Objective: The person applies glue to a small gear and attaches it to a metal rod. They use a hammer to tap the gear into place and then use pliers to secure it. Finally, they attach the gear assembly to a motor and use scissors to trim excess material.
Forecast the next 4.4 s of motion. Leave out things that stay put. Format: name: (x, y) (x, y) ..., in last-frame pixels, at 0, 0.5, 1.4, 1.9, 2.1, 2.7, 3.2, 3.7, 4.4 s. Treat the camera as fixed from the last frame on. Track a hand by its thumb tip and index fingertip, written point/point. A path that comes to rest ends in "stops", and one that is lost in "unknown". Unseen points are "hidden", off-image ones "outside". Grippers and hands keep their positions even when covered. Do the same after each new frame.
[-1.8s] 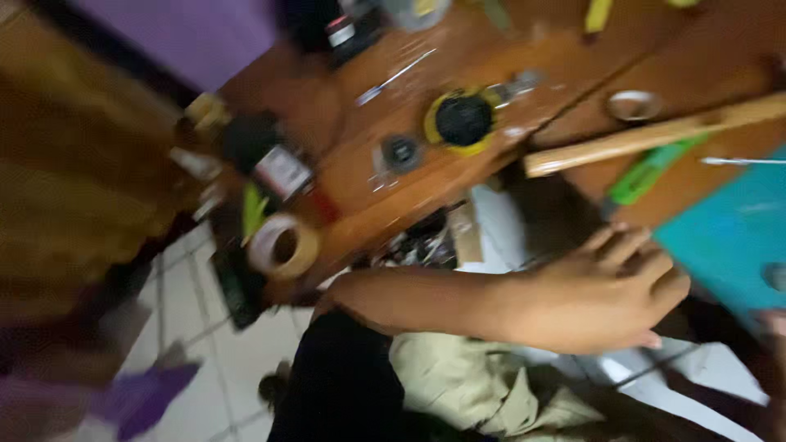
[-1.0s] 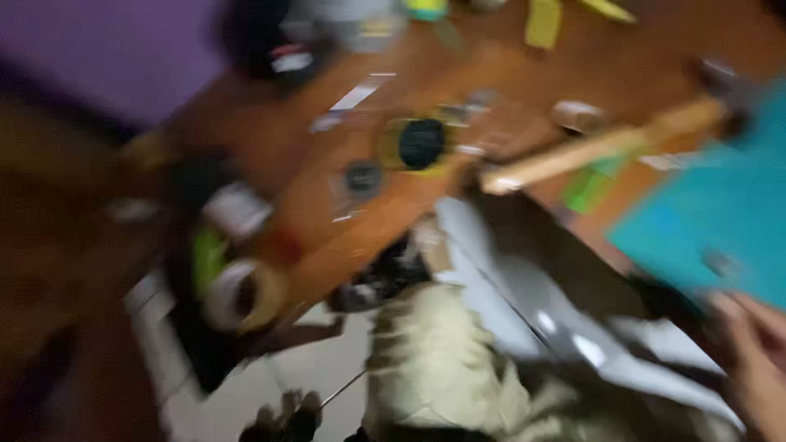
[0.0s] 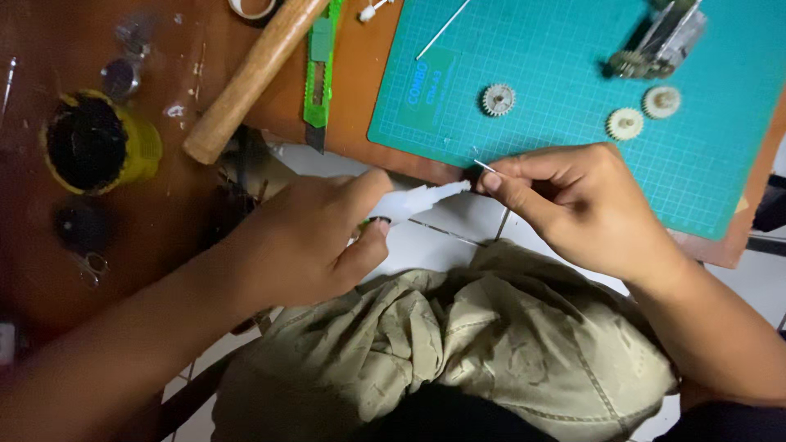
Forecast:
small white glue bottle: (403, 205) (416, 191) (421, 187) (426, 188) (426, 184) (432, 194) (433, 192) (428, 183) (365, 78)
thin metal rod: (489, 169) (486, 167) (492, 169) (499, 165) (501, 163) (502, 160) (501, 155) (502, 153) (539, 89)
left hand: (383, 230)/(373, 203) (394, 213)/(375, 196) (400, 209)/(383, 193) (408, 211)/(396, 196) (413, 207)/(407, 191) (411, 213)/(410, 211) (413, 213)/(408, 206) (416, 202)/(407, 193) (369, 99)/(352, 91)
right hand: (500, 183)/(488, 175) (497, 180)/(483, 170) (500, 182)/(486, 173) (518, 177)/(499, 177) (520, 176)/(501, 176) (523, 173)/(504, 182) (508, 176)/(507, 166) (510, 172)/(512, 155) (554, 110)/(552, 98)

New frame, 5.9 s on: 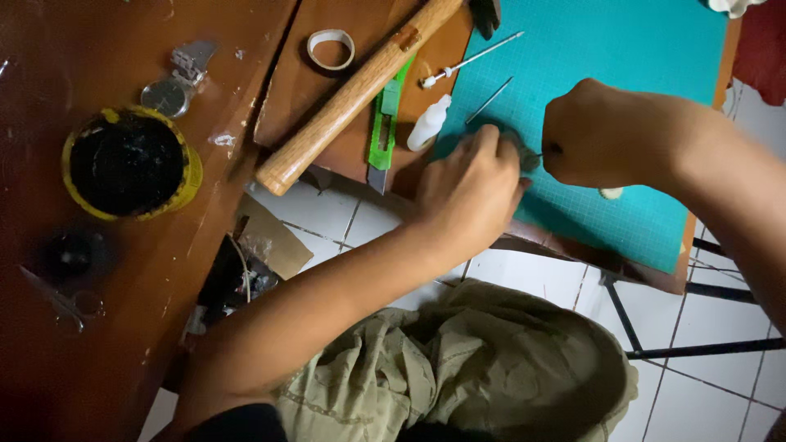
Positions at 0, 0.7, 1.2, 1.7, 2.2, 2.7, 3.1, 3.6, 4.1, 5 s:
wooden-handled claw hammer: (372, 76) (372, 76) (372, 76) (372, 76) (372, 76) (372, 76) (449, 58) outside (521, 283) (552, 276)
thin metal rod: (544, 153) hidden hidden hidden (585, 191) (607, 199) (604, 208) (604, 210) hidden hidden
small gray gear: (526, 157) (536, 195) (541, 198) (540, 199) (540, 199) (544, 204) hidden hidden hidden hidden
left hand: (524, 186)/(505, 166) (527, 203)/(520, 188) (529, 199)/(521, 188) (535, 194)/(526, 184) (539, 208)/(526, 189) (525, 248)/(524, 220) (402, 124)/(356, 97) (452, 93)/(389, 122) (448, 368)/(383, 399) (475, 360)/(422, 382)
right hand: (565, 152)/(577, 172) (598, 214)/(612, 202) (589, 212)/(602, 219) (559, 215)/(596, 207) (611, 198)/(593, 178) (591, 202)/(592, 198) (597, 213)/(604, 206) (598, 225)/(603, 214) (581, 231)/(582, 217) (575, 224)/(581, 215)

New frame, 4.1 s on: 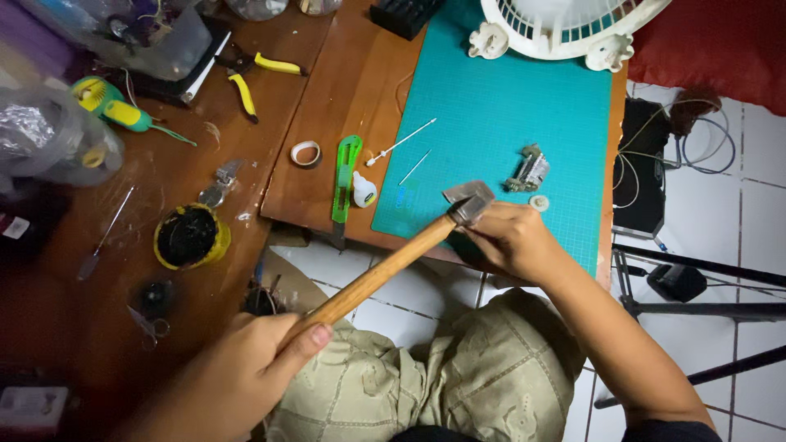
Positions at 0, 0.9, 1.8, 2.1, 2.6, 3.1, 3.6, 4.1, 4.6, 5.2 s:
wooden-handled claw hammer: (387, 268) (402, 257) (403, 258) (371, 188) (304, 117) (308, 118) (304, 139) stops
thin metal rod: hidden hidden hidden (472, 212) (509, 198) (506, 201) (495, 205) (501, 233) (621, 217) (518, 237)
small gray gear: hidden hidden hidden (457, 230) (475, 220) (469, 224) (458, 224) (459, 217) (562, 173) (446, 262)
left hand: (327, 328)/(292, 360) (343, 319)/(318, 345) (348, 316)/(324, 343) (308, 266)/(287, 296) (296, 145)/(269, 165) (301, 150)/(274, 156) (365, 231)/(350, 220) (444, 232)/(410, 261) (432, 256)/(407, 269) (445, 276)/(423, 240)
right hand: (470, 234)/(461, 222) (477, 233)/(476, 224) (473, 229)/(473, 220) (473, 222)/(470, 215) (514, 197)/(501, 192) (509, 200)/(497, 197) (499, 204)/(490, 201) (491, 226)/(503, 225) (602, 186)/(613, 198) (471, 246)/(462, 243)

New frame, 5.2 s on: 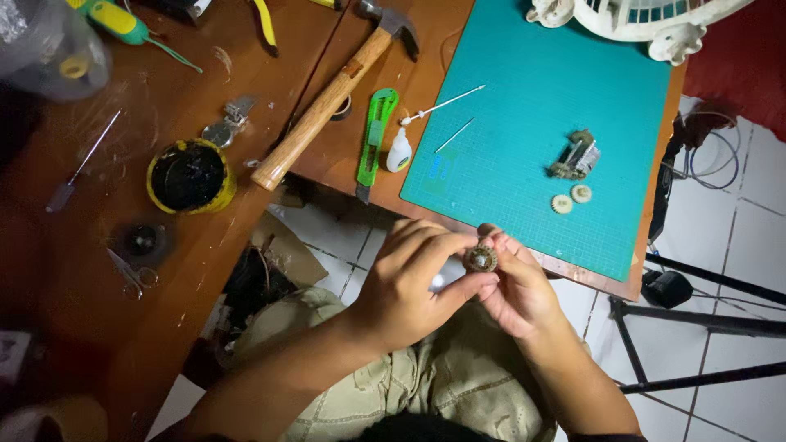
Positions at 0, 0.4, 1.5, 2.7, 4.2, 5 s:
thin metal rod: (562, 244) (492, 245) (477, 263) (485, 247) (483, 247) (479, 254)
small gray gear: (480, 259) (464, 247) (461, 256) (463, 235) (462, 236) (456, 242)
left hand: (490, 279)/(475, 236) (462, 260)/(458, 225) (459, 275)/(454, 236) (449, 262)/(446, 232) (454, 269)/(448, 232) (464, 273)/(461, 214)
right hand: (502, 244)/(490, 238) (506, 235)/(504, 238) (485, 273)/(483, 256) (484, 252)/(487, 246) (481, 254)/(485, 248) (474, 260)/(482, 249)

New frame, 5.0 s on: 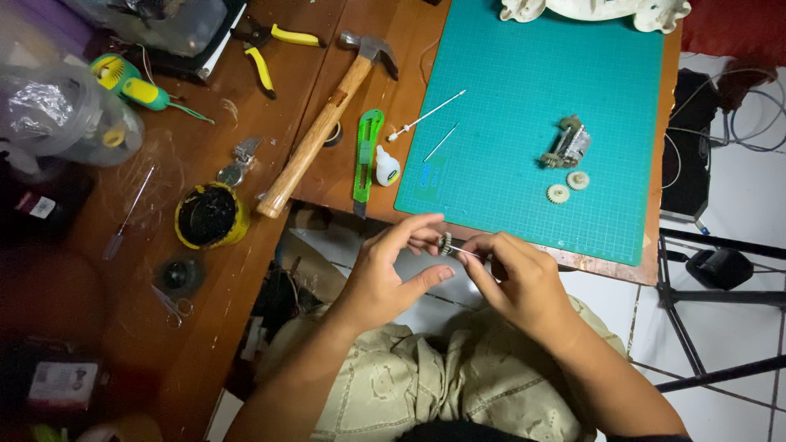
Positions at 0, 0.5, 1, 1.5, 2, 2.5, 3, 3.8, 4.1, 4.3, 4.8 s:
thin metal rod: (469, 253) (461, 256) (452, 259) (464, 254) (469, 259) (469, 260) (465, 259) (465, 269) (456, 267) stops
small gray gear: (445, 244) (438, 258) (442, 256) (448, 248) (446, 251) (448, 252) (449, 253) (443, 262) (440, 266) (438, 269) hidden
left hand: (451, 275)/(440, 217) (437, 266)/(437, 239) (444, 277)/(439, 237) (440, 281)/(431, 221) (442, 283)/(433, 221) (444, 285)/(434, 222) (445, 287)/(436, 224) (439, 283)/(446, 235) (445, 276)/(440, 248) stops
right hand: (466, 260)/(471, 248) (467, 276)/(450, 249) (469, 275)/(455, 252) (470, 260)/(472, 255) (465, 265)/(472, 254) (465, 266)/(472, 255) (468, 264)/(473, 258) (463, 271)/(467, 263) stops

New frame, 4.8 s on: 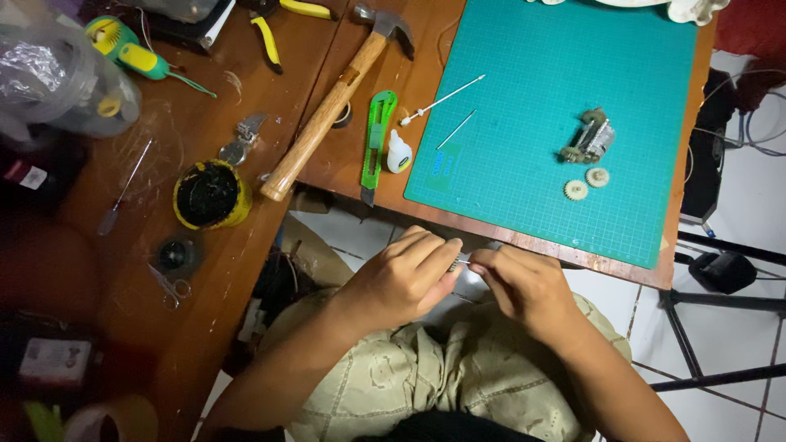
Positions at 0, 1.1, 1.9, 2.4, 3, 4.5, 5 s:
thin metal rod: (468, 263) (485, 256) (480, 268) stops
small gray gear: hidden (463, 245) (458, 262) (453, 260) (457, 263) (459, 256) (457, 255)
left hand: (455, 273)/(458, 245) (452, 281)/(444, 219) (450, 274)/(460, 257) (453, 274)/(462, 257) (448, 274)/(470, 236) (434, 269)/(453, 212) (439, 278)/(458, 219)

